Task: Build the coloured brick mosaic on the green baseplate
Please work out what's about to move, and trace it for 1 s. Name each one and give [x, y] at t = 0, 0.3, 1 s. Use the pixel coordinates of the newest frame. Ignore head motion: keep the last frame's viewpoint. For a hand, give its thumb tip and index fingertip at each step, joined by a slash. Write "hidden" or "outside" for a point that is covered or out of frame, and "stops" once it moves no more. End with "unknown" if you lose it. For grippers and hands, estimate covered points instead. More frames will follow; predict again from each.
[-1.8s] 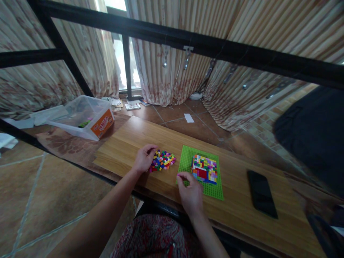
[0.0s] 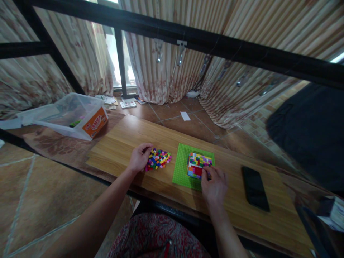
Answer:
right hand: [205, 170]/[202, 169] [205, 170]/[204, 169] [206, 166]/[210, 165]

